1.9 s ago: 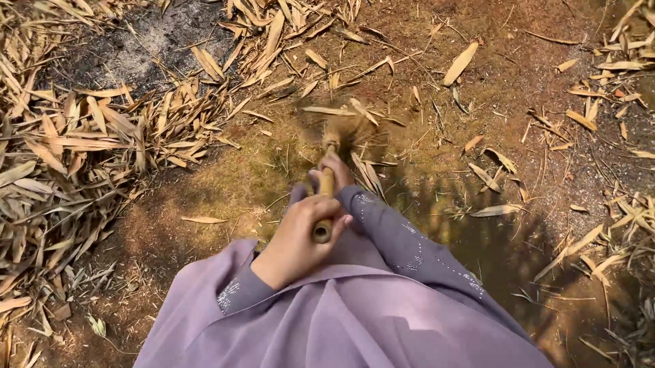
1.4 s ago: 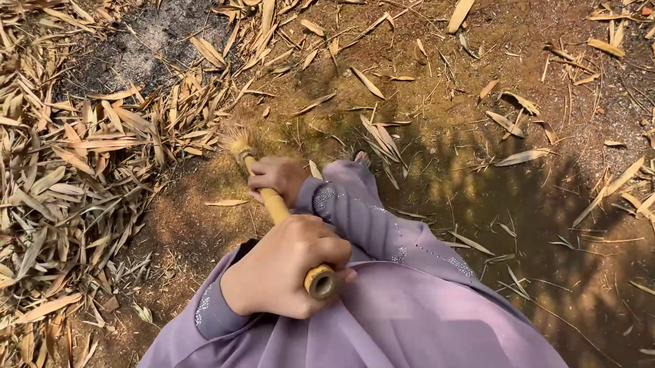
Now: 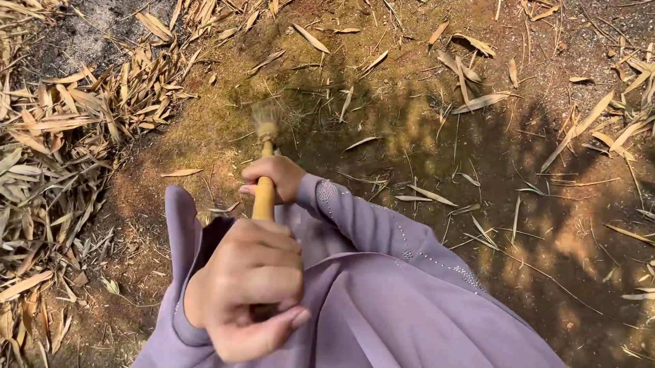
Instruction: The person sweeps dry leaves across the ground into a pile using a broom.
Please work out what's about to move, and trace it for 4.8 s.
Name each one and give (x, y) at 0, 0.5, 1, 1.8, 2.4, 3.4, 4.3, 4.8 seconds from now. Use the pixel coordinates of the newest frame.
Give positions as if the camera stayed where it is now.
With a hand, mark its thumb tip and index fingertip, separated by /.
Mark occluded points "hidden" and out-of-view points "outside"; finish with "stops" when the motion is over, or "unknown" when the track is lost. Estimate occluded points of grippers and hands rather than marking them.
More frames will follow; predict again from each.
bamboo-handled broom: (265, 184) (356, 196) (400, 190) (468, 175) (467, 152) (481, 198) outside outside
left hand: (294, 319)/(266, 308) (356, 228)/(335, 239) (355, 193)/(340, 217) (511, 161)/(485, 143) (508, 142)/(497, 129) (543, 184)/(541, 175) outside outside
right hand: (244, 195)/(262, 186) (341, 202)/(351, 197) (394, 196)/(393, 189) (426, 179)/(437, 190) (440, 147)/(443, 156) (444, 192)/(443, 201) (614, 209)/(608, 220) outside

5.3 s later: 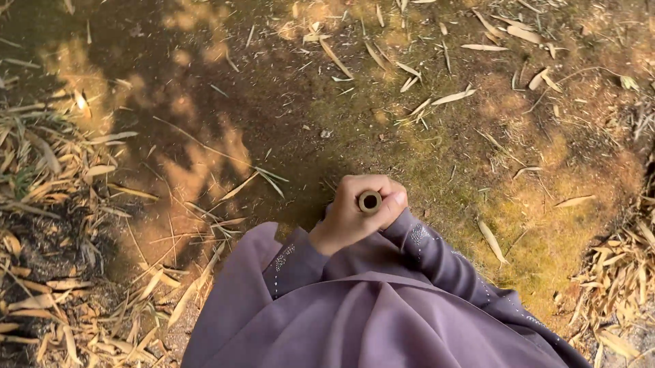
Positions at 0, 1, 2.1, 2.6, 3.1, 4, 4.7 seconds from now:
bamboo-handled broom: (368, 200) (467, 215) (366, 226) (304, 254) (171, 337) (122, 301) (71, 306)
left hand: (402, 198)/(387, 205) (511, 218)/(482, 223) (416, 284)/(389, 292) (281, 303)/(264, 313) outside (92, 324)/(77, 345) (23, 317)/(4, 343)
right hand: (358, 196)/(361, 192) (392, 247)/(386, 231) (333, 227)/(346, 223) (302, 243)/(311, 240) (184, 319)/(192, 311) (148, 296)/(150, 289) (119, 300)/(119, 299)

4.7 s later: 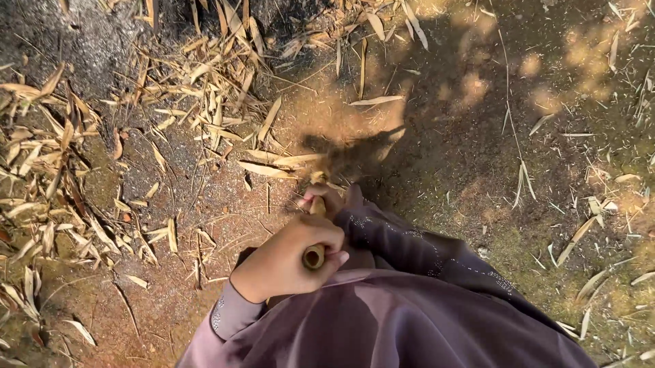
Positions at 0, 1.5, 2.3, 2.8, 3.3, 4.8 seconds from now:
bamboo-handled broom: (318, 206) (289, 321) outside outside outside outside
left hand: (346, 258)/(317, 257) outside outside outside outside outside
right hand: (309, 200)/(310, 198) (293, 289)/(294, 281) outside outside (255, 330)/(246, 334) (178, 334)/(172, 335)

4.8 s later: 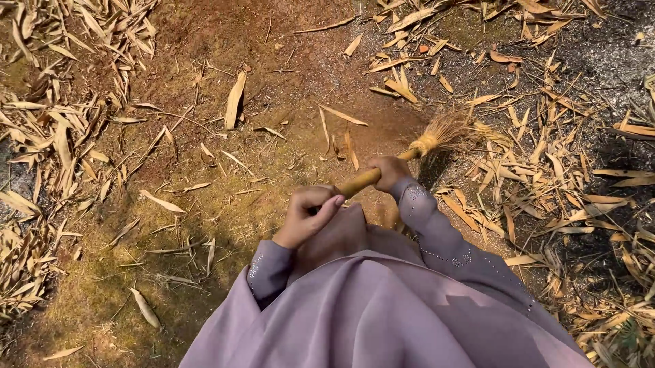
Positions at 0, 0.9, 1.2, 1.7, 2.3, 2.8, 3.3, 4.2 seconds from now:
bamboo-handled broom: (374, 175) (294, 102) (399, 71) outside outside outside outside outside
left hand: (346, 203)/(328, 216) (352, 131)/(325, 132) (393, 67)/(376, 76) outside outside outside outside outside
right hand: (371, 181)/(369, 173) (278, 130)/(286, 120) (391, 98)/(391, 91) (381, 32)/(391, 26) (379, 11)/(384, 1) outside outside outside

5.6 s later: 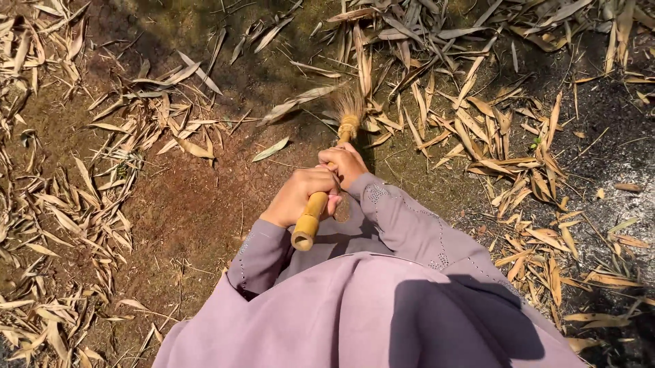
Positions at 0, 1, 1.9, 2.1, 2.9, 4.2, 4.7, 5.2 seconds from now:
bamboo-handled broom: (330, 169) (316, 67) outside outside outside outside outside outside
left hand: (338, 201)/(328, 198) (333, 78)/(328, 76) outside outside outside outside outside outside
right hand: (324, 173)/(330, 168) (295, 76)/(308, 68) (411, 35)/(418, 24) outside (397, 7)/outside outside outside outside

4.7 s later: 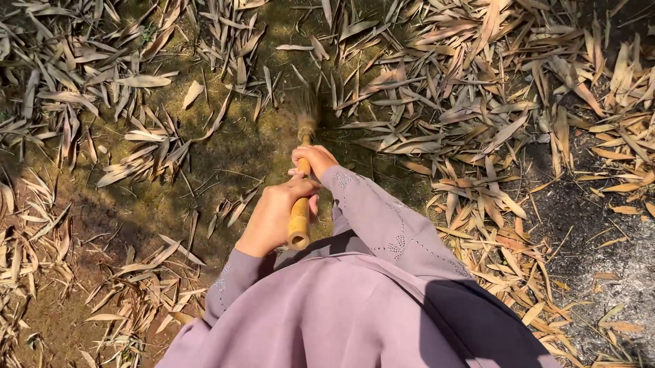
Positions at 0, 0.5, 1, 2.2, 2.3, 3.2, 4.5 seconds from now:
bamboo-handled broom: (303, 169) (394, 171) (327, 112) (291, 21) outside (358, 34) outside
left hand: (312, 201)/(314, 193) (356, 151)/(357, 160) (295, 119)/(296, 126) outside outside (315, 3)/(318, 12) outside
right hand: (296, 175)/(301, 165) (396, 183)/(392, 173) (328, 130)/(331, 122) (308, 61)/(309, 54) (275, 42)/(278, 32) (360, 65)/(358, 57) (384, 18)/(388, 9)

